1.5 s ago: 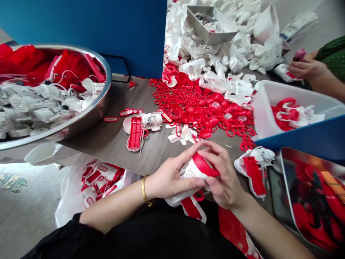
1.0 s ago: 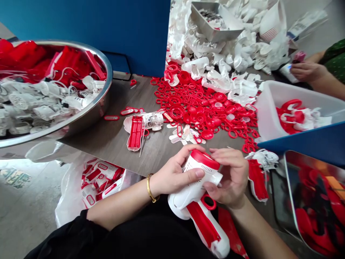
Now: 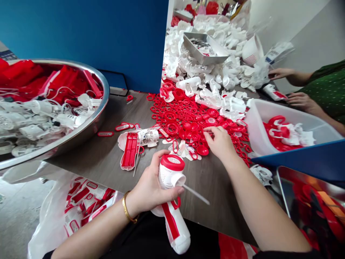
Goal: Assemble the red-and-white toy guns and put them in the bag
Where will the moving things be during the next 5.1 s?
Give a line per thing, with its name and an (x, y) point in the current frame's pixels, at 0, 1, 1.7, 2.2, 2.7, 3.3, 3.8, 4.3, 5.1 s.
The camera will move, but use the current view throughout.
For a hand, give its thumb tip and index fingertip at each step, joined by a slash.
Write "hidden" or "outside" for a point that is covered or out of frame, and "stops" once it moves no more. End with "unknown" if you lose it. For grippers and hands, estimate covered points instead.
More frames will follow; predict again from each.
red-and-white toy gun: (171, 191) (151, 174) (148, 165) (159, 166) (160, 167) (161, 169) (168, 170) (169, 167) hidden
left hand: (182, 188)/(169, 153) (162, 172)/(148, 139) (158, 169)/(146, 137) (167, 176)/(157, 141) (169, 176)/(159, 143) (173, 178)/(159, 145) (177, 180)/(167, 147) (179, 178)/(169, 146) unknown
right hand: (205, 133)/(203, 131) (186, 115)/(180, 109) (197, 123)/(194, 117) (197, 116)/(197, 111) (214, 126)/(209, 117) (199, 153)/(194, 143) (225, 126)/(236, 123) (219, 127)/(226, 123) (182, 100)/(184, 98)

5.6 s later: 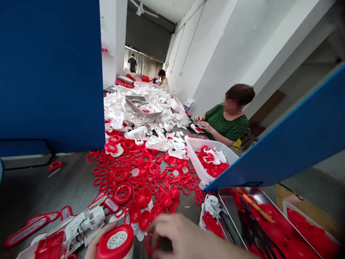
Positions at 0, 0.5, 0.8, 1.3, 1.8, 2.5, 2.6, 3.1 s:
right hand: (150, 252)/(151, 248) (162, 256)/(156, 250) (171, 256)/(164, 252) outside outside outside/(151, 255) outside (166, 233)/(168, 232)

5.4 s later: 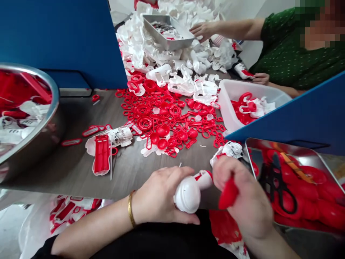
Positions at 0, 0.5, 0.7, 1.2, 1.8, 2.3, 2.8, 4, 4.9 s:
red-and-white toy gun: (190, 189) (186, 197) (159, 192) (167, 176) (167, 175) (166, 178) (166, 178) (166, 178) (169, 177)
red dome cap: (229, 194) (180, 196) (176, 182) (169, 201) (171, 204) (174, 206) hidden hidden (185, 205)
red-and-white oval trim plate: hidden hidden hidden hidden hidden hidden hidden (138, 126) (166, 165)
left hand: (199, 220)/(194, 175) (195, 216)/(196, 187) (183, 205)/(183, 180) (171, 186)/(176, 159) (160, 189)/(158, 165) (141, 152)/(142, 145) (132, 103)/(131, 100) (133, 123)/(135, 125) (170, 180)/(161, 168)
right hand: (213, 179)/(206, 186) (184, 171)/(174, 171) (188, 160)/(184, 161) (185, 116)/(183, 116) (164, 172)/(164, 161) (166, 147)/(165, 147) (149, 151)/(145, 153) (148, 127)/(148, 127) (175, 171)/(181, 175)

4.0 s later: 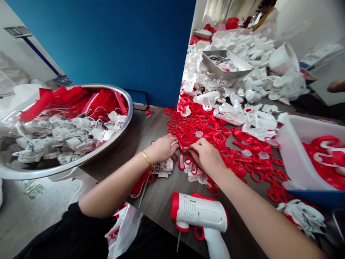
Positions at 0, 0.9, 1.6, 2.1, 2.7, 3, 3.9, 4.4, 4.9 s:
red-and-white toy gun: (202, 216) (207, 217) (210, 210) (208, 212) (206, 216) (207, 213) (191, 221) (95, 227) hidden
red dome cap: hidden outside (222, 217) (187, 248) (190, 255) (190, 253) hidden hidden hidden
red-and-white oval trim plate: (181, 146) (206, 200) hidden hidden hidden hidden hidden hidden hidden
red-and-white oval trim plate: hidden (195, 169) (195, 169) (194, 168) (209, 214) (208, 211) (165, 221) (75, 236) hidden
open toy gun half with motor: (299, 217) (299, 217) (299, 217) (299, 217) (299, 217) (299, 217) (284, 223) (217, 217) (211, 212)
left hand: (177, 143)/(177, 144) (210, 223)/(197, 201) (200, 216)/(199, 213) (184, 162)/(181, 162) (211, 222)/(209, 193) (205, 209)/(209, 195) (174, 243)/(181, 194) (89, 246)/(110, 210) unknown
right hand: (191, 150)/(188, 149) (218, 214)/(225, 222) (221, 219)/(207, 190) (193, 179)/(193, 168) (210, 206)/(216, 214) (213, 214)/(218, 214) (245, 219)/(255, 198) unknown

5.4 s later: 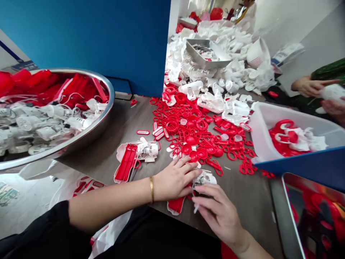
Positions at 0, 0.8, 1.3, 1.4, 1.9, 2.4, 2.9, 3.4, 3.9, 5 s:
open toy gun half with motor: (186, 189) (191, 182) (186, 192) (186, 192) (186, 192) (186, 192) (193, 183) (193, 175) (193, 180) (191, 178)
small translucent cap: (183, 122) (186, 121) (192, 175) (193, 176) (194, 182) (199, 183) (207, 186) (208, 187) (203, 190) (203, 192)
left hand: (195, 190)/(202, 172) (190, 126)/(191, 121) (195, 179)/(195, 167) (195, 181)/(196, 169) (198, 189)/(197, 178) (196, 180)/(192, 177) (205, 184)/(206, 186) (211, 221)/(211, 195) (200, 192)/(202, 172) (193, 193)/(198, 188)
right hand: (201, 201)/(194, 197) (206, 166)/(204, 165) (203, 178)/(203, 177) (203, 179)/(202, 179) (200, 182)/(200, 183) (197, 190)/(199, 178) (203, 189)/(207, 180) (210, 188)/(213, 194) (210, 195)/(208, 195) (206, 201)/(205, 205)

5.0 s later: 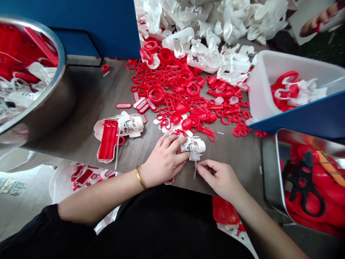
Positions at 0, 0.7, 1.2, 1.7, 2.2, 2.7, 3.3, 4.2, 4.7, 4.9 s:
open toy gun half with motor: (183, 147) (182, 152) (176, 154) (176, 154) (176, 154) (176, 154) (170, 162) (178, 172) (189, 182) (178, 163)
white toy gun shell half: (204, 58) (204, 58) (204, 58) (210, 55) (209, 56) (196, 133) (185, 148) (185, 157) (188, 173) (168, 173)
left hand: (185, 161)/(190, 156) (187, 163)/(191, 156) (207, 101)/(204, 98) (201, 64)/(200, 57) (200, 60)/(198, 56) (212, 104)/(207, 94) (180, 161)/(177, 138) (183, 178)/(170, 146) (183, 208)/(178, 163) (171, 200)/(172, 154)
right hand: (198, 166)/(197, 170) (197, 167)/(195, 171) (209, 149)/(212, 159) unknown

